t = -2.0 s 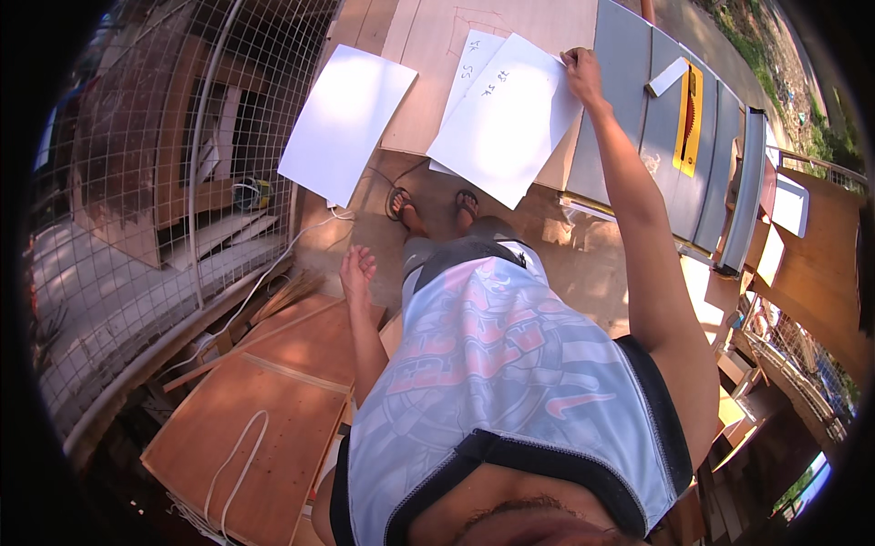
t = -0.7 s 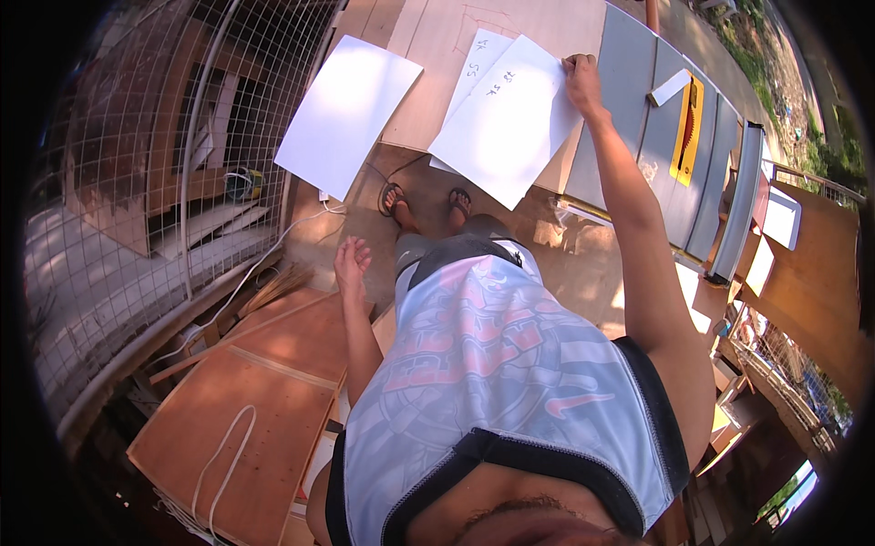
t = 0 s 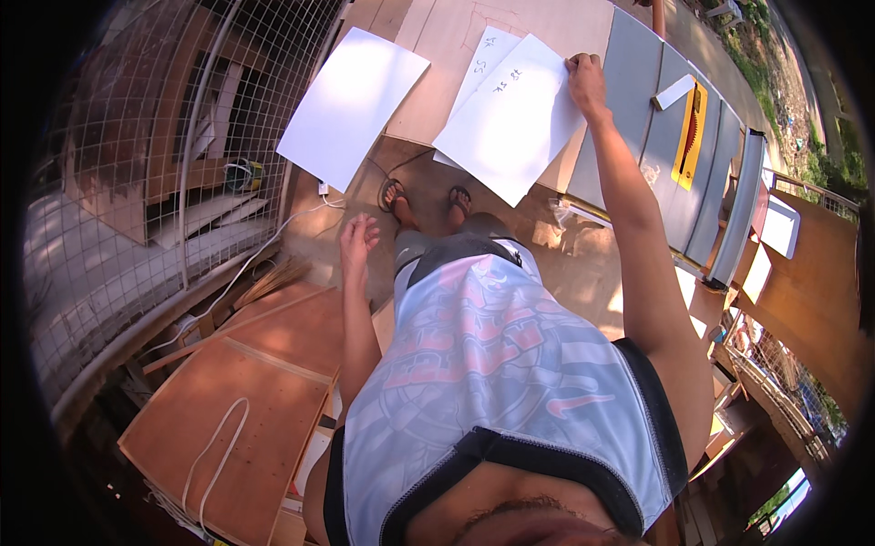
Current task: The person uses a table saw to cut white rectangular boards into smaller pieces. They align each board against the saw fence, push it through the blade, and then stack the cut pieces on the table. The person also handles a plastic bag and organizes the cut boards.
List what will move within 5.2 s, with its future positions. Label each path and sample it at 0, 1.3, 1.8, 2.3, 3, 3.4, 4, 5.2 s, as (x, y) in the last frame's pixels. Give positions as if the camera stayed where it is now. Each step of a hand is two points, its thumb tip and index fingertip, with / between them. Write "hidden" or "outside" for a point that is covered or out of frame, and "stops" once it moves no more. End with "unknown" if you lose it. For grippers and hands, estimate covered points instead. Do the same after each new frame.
clear plastic film: (511, 120) (515, 120) (515, 122) (508, 123) (504, 120) (435, 186) (353, 223) (318, 298)
left hand: (361, 216)/(367, 216) (445, 149)/(435, 153) (465, 150)/(432, 146) (466, 148)/(434, 146) (482, 163)/(483, 193) (478, 165)/(488, 176) (394, 181)/(422, 166) (288, 319)/(283, 321)
right hand: (569, 61)/(573, 62) (570, 59)/(576, 62) (571, 64)/(576, 67) (532, 83)/(556, 77) (542, 67)/(551, 78) (386, 205)/(407, 214) (373, 205)/(388, 226) (580, 79)/(594, 80)

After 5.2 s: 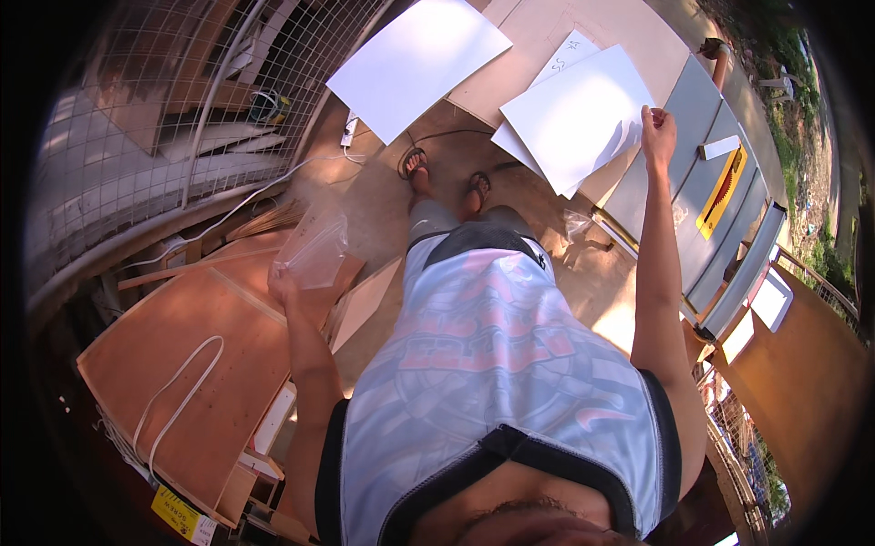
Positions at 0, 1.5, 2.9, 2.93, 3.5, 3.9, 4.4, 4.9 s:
white laminated board: (578, 119) (599, 196) (580, 189) (575, 191) (603, 198) (601, 191) (601, 186) (579, 155)
left hand: (282, 264)/(276, 265) (532, 185)/(527, 164) (552, 243)/(543, 182) (560, 249)/(555, 180) (627, 233)/(616, 156) (633, 219)/(617, 144) (628, 213)/(620, 135) (580, 151)/(581, 115)
right hand: (642, 107)/(653, 112) (668, 240)/(650, 225) (639, 179)/(613, 165) (635, 176)/(606, 164) (614, 172)/(578, 172) (611, 172)/(576, 172) (613, 169)/(578, 170) (617, 171)/(589, 177)

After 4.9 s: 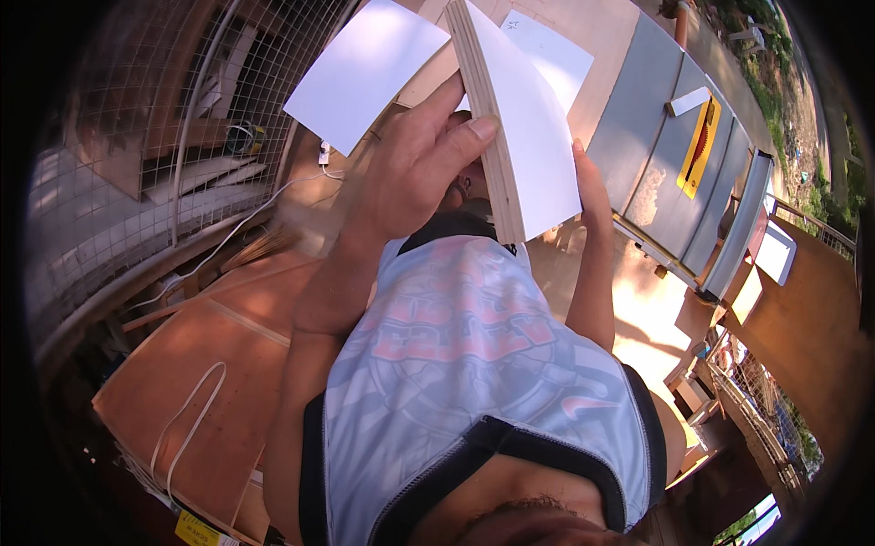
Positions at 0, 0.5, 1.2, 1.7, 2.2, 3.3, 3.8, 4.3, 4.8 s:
white laminated board: (520, 130) (504, 124) (496, 127) (498, 110) (449, 113) (428, 105) (424, 109) (427, 99) (425, 94)
white board with handwritten marks: (554, 61) (554, 61) (554, 61) (554, 61) (554, 61) (535, 120) (532, 126) (541, 111) (546, 86)
left hand: (486, 120)/(496, 87) (393, 79)/(438, 80) (391, 93)/(425, 93) (411, 118)/(416, 107) (350, 134)/(367, 129) (412, 166)/(401, 155) (426, 173)/(410, 157) (420, 170)/(403, 155) (420, 168)/(402, 155)
right hand: (578, 142)/(552, 154) (593, 141)/(584, 164) (598, 136)/(593, 163) (614, 114)/(601, 122) (560, 125)/(553, 123) (549, 224)/(542, 229) (548, 222)/(544, 225) (465, 175)/(468, 136) (482, 141)/(491, 103)

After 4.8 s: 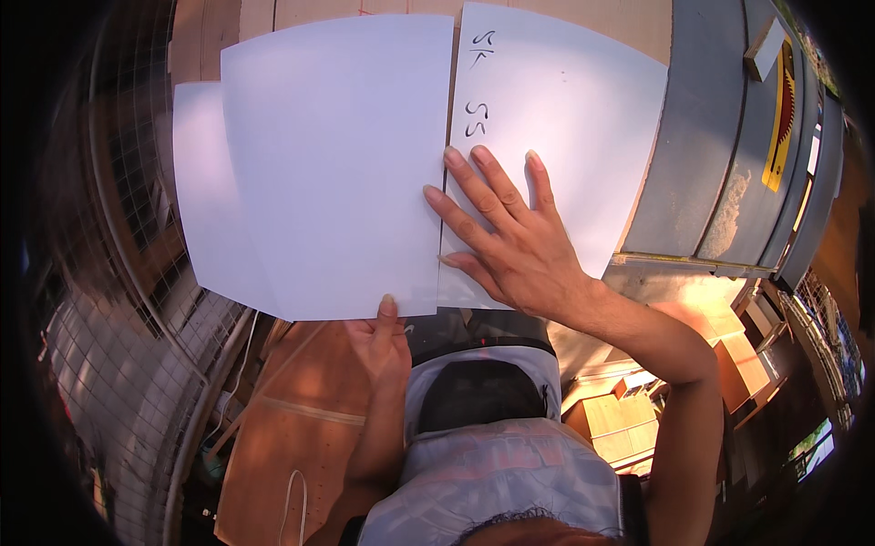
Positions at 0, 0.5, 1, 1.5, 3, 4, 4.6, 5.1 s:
white laminated board: (344, 164) (345, 169) (354, 162) (357, 154) (333, 170) (487, 155) (489, 162) (237, 182)
white board with handwritten marks: (550, 143) (546, 174) (509, 198) (492, 197) (546, 195) (630, 176) (623, 168) (536, 174)
left hand: (387, 300)/(358, 276) (391, 299)/(366, 276) (388, 288)/(367, 262) (392, 280)/(369, 253) (361, 305)/(334, 265) (369, 251)/(352, 233) (372, 186)/(377, 194) (180, 247)/(208, 229)
right hand: (456, 245)/(446, 171) (582, 64)/(607, 14) (576, 65)/(595, 24) (585, 64)/(600, 22) (585, 237)/(582, 231) (574, 236)/(562, 228) (585, 221)/(561, 221) (572, 245)/(589, 238)

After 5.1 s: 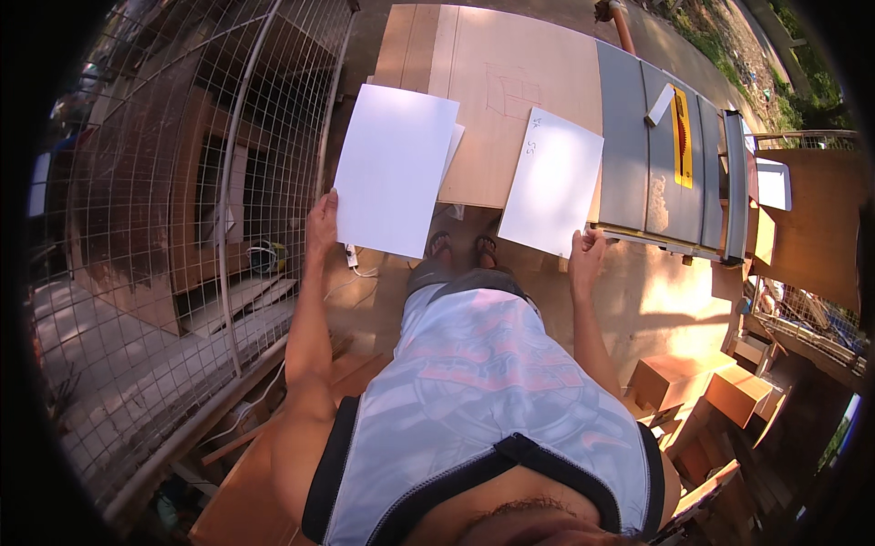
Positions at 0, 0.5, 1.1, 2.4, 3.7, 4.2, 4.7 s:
white laminated board: (394, 169) (393, 180) (401, 148) (408, 153) (403, 151) (406, 149) (395, 152)
white laminated board: (453, 143) (444, 179) (381, 110) (408, 141) (398, 141) (392, 135) (374, 134)
left hand: (336, 192)/(345, 199) (341, 194)/(332, 191) (358, 179)/(346, 143) (371, 209)/(349, 201) (367, 204)/(330, 191) (361, 204)/(336, 185) (356, 200)/(334, 185)
right hand: (573, 232)/(582, 232) (432, 227)/(439, 226) (419, 201)/(421, 201) (461, 82)/(475, 82) (474, 76)/(483, 81) (476, 72)/(485, 80) (455, 77)/(469, 78)

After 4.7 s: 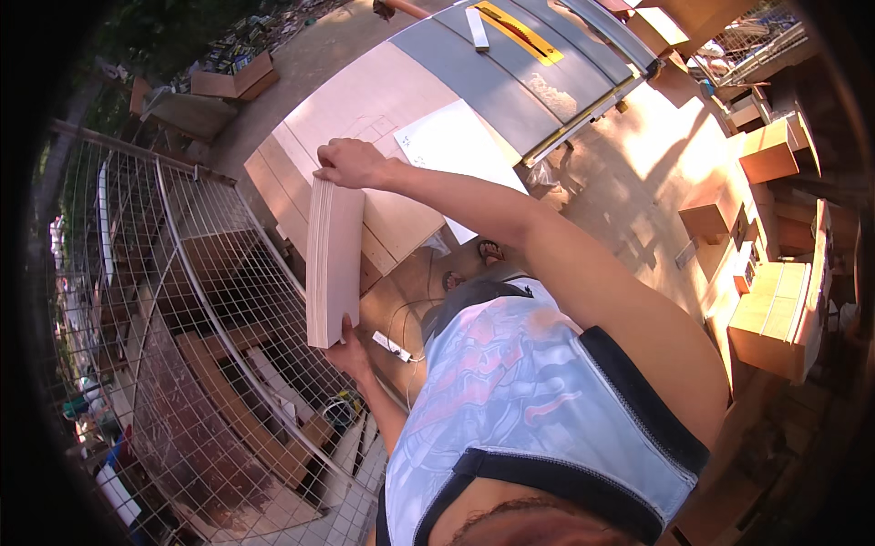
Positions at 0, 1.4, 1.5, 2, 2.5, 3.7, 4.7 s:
white laminated board: (338, 259) (330, 265) (333, 263) (363, 260) (356, 244) hidden hidden
white laminated board: (316, 259) (297, 262) (308, 260) (357, 252) (383, 215) hidden hidden
left hand: (346, 315)/(324, 317) (338, 315)/(317, 319) (342, 316)/(331, 317) (373, 310)/(377, 301) (384, 284)/(398, 280) (686, 263)/(673, 256) (631, 420)/(628, 423)
right hand: (321, 173)/(332, 163) (314, 205)/(317, 186) (305, 209)/(311, 187) (316, 230)/(319, 209) (558, 226)/(559, 224) (595, 372)/(585, 374) (548, 383)/(531, 406)

